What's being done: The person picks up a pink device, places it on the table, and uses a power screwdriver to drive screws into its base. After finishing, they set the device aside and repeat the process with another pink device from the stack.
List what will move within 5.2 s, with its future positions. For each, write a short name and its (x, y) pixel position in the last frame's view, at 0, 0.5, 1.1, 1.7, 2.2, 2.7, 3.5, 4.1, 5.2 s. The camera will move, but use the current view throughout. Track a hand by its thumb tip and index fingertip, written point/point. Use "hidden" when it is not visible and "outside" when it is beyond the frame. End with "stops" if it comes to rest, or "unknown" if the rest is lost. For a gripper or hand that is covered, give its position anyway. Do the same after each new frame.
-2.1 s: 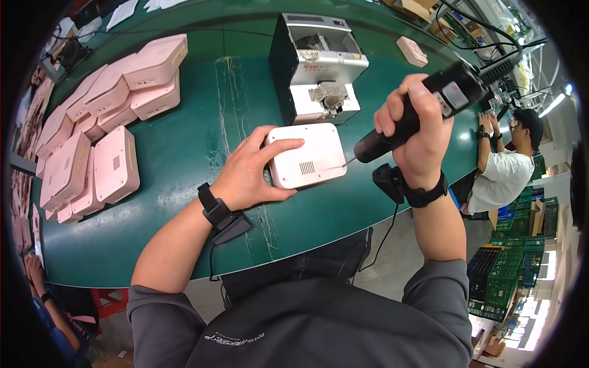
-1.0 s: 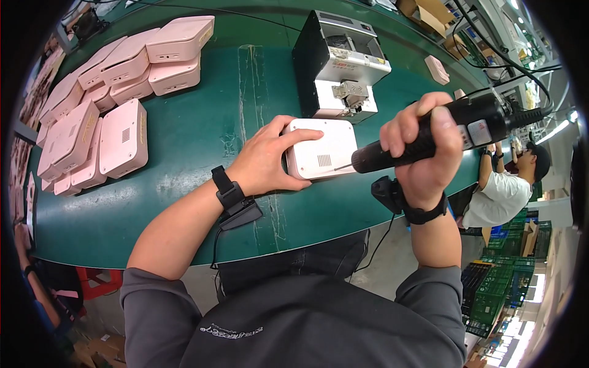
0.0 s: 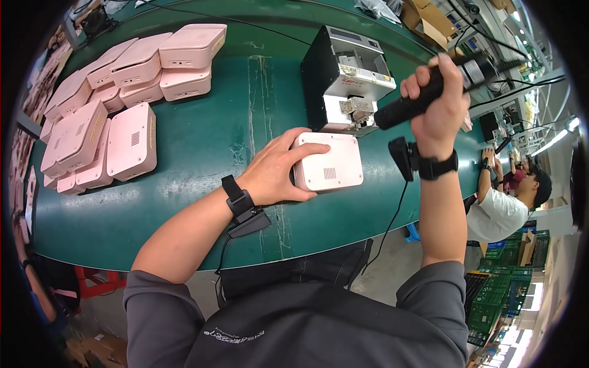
black electric screwdriver: (434, 90) (423, 166) (362, 194) (482, 173) (441, 161) (437, 159) (436, 152) (437, 160) (449, 163)
pink plastic device: (329, 161) (326, 162) (323, 161) (332, 141) (263, 77) (245, 38) (266, 35) (406, 57) (406, 57)
pink plastic device: (132, 141) (132, 141) (132, 141) (132, 141) (132, 141) (132, 141) (132, 141) (132, 141) (341, 176)
left hand: (309, 192)/(326, 149) (311, 194)/(329, 148) (316, 190)/(330, 151) (298, 157)/(319, 121) (250, 93)/(280, 108) (266, 103)/(252, 78) (269, 77)/(266, 55) (209, 104)/(195, 78) (312, 216)/(326, 157)
right hand: (448, 60)/(429, 62) (456, 152)/(412, 128) (373, 198)/(369, 155) (513, 158)/(499, 153) (449, 140)/(441, 144) (444, 138)/(438, 140) (439, 133)/(432, 138) (444, 138)/(436, 141) (453, 142)/(447, 142)

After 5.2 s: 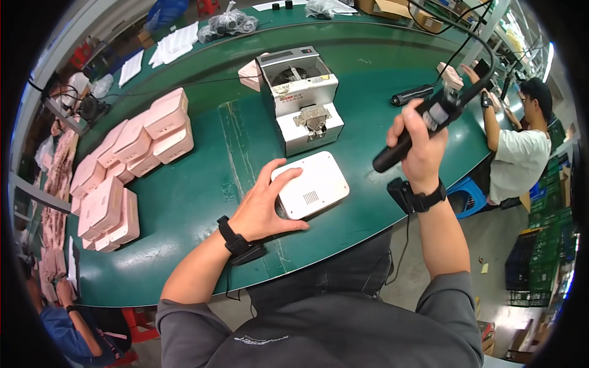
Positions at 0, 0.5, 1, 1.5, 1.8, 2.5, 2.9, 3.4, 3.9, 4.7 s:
black electric screwdriver: (416, 132) (349, 53) (378, 84) (374, 92) (369, 63) (343, 86) (338, 87) (347, 56) (298, 91) (317, 81)
pink plastic device: (310, 185) (303, 178) (303, 178) (302, 176) (301, 179) (299, 181) (299, 179) (297, 182) stops
left hand: (304, 229)/(299, 171) (301, 219)/(300, 168) (301, 219)/(300, 169) (301, 219)/(299, 170) (302, 218)/(302, 170) (303, 218)/(303, 171) (303, 218)/(303, 171) (303, 219)/(304, 171) (303, 217)/(305, 172) (299, 216)/(302, 171)
right hand: (409, 108)/(405, 110) (331, 29)/(329, 42) (360, 61)/(357, 68) (358, 71)/(354, 78) (352, 35)/(348, 45) (326, 61)/(326, 71) (318, 68)/(319, 76) (335, 29)/(333, 41) (276, 69)/(276, 80) (296, 56)/(297, 65)

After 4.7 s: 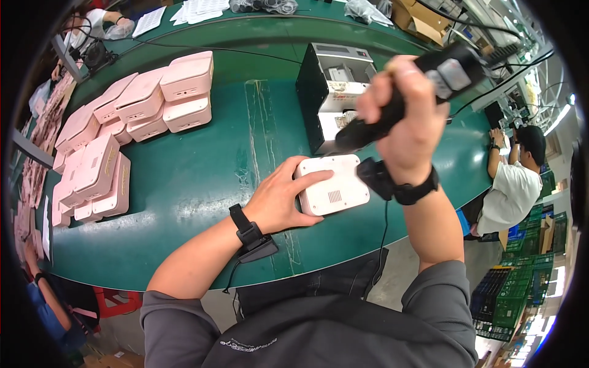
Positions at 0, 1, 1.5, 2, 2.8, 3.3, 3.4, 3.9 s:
black electric screwdriver: (410, 99) (452, 151) (441, 153) (426, 83) (427, 163) (440, 123) (441, 102) (429, 148)
pink plastic device: (333, 185) (340, 181) (339, 177) (335, 182) (330, 180) (329, 178) (329, 179) (321, 179)
right hand: (401, 67)/(391, 73) (450, 132)/(438, 130) (437, 135)/(426, 134) (428, 51)/(416, 57) (434, 144)/(414, 138) (449, 91)/(429, 91) (449, 67)/(430, 69) (452, 111)/(424, 107)

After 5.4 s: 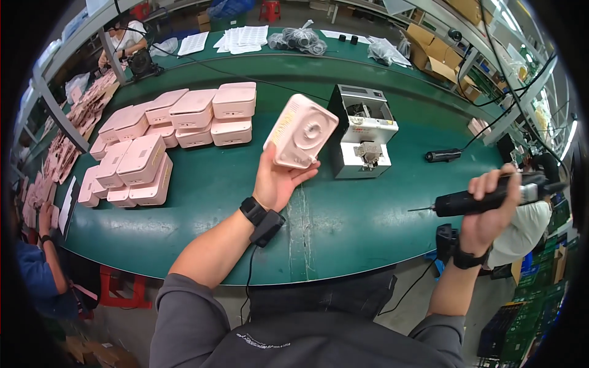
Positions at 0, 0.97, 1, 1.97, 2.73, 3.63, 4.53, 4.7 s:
black electric screwdriver: (488, 197) (442, 188) (442, 188) (433, 179) (440, 183) (421, 115) (426, 143) (427, 145)
pink plastic device: (301, 132) (307, 112) (305, 108) (366, 94) stops
pink plastic device: (142, 158) (142, 158) (142, 158) (144, 160) (332, 202) (351, 201) stops
left hand: (272, 144)/(304, 141) (298, 150)/(287, 138) (301, 146)/(290, 130) (155, 172)/(139, 145) (308, 232)/(329, 208) (332, 234)/(349, 189) stops
right hand: (518, 179)/(505, 171) (441, 173)/(438, 174) (441, 174)/(438, 175) (441, 159)/(435, 159) (443, 164)/(439, 165) (420, 87)/(413, 94) (420, 123)/(415, 127) (421, 120)/(417, 126)

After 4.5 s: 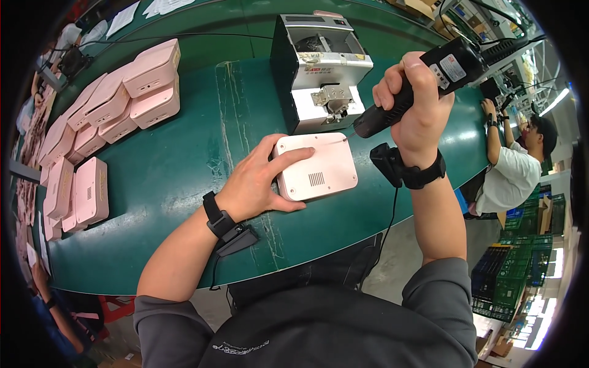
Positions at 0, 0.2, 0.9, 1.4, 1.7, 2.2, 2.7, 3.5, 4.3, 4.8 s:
black electric screwdriver: (419, 88) (419, 90) (418, 67) (396, 77) (407, 71) (408, 60) (359, 73) (424, 46) (432, 123) (429, 108)
right hand: (409, 58)/(401, 64) (410, 55)/(402, 62) (415, 24)/(396, 33) (390, 42)/(374, 57) (399, 27)/(386, 41) (407, 11)/(389, 24) (338, 37)/(328, 56) (418, 4)/(404, 15) (441, 90)/(422, 93) (428, 74)/(412, 81)

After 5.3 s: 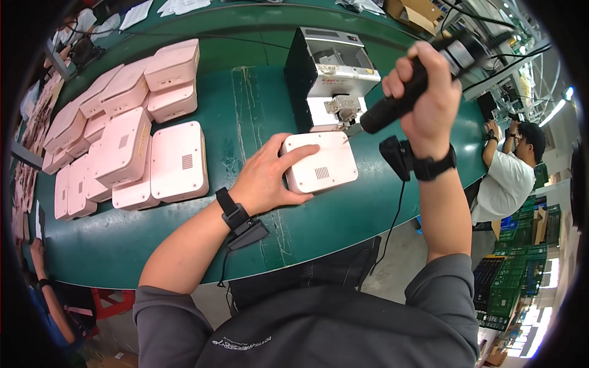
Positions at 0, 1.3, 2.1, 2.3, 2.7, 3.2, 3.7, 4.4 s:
black electric screwdriver: (423, 83) (419, 145) (427, 118) (421, 85) (413, 81) (395, 148) (375, 144) (494, 182)
pink plastic device: (319, 162) (318, 161) (320, 159) (317, 159) (319, 160) (318, 159) (320, 159) (244, 91)
left hand: (304, 196)/(316, 148) (304, 195)/(316, 149) (307, 194)/(318, 147) (306, 192)/(316, 147) (307, 194)/(316, 148) (309, 192)/(318, 148) (306, 193)/(317, 149) (208, 107)/(255, 103)
right hand: (429, 45)/(410, 51) (421, 127)/(401, 123) (455, 73)/(420, 71) (440, 46)/(413, 47) (422, 36)/(404, 43) (413, 111)/(370, 106) (368, 116)/(349, 120) (523, 170)/(510, 159)

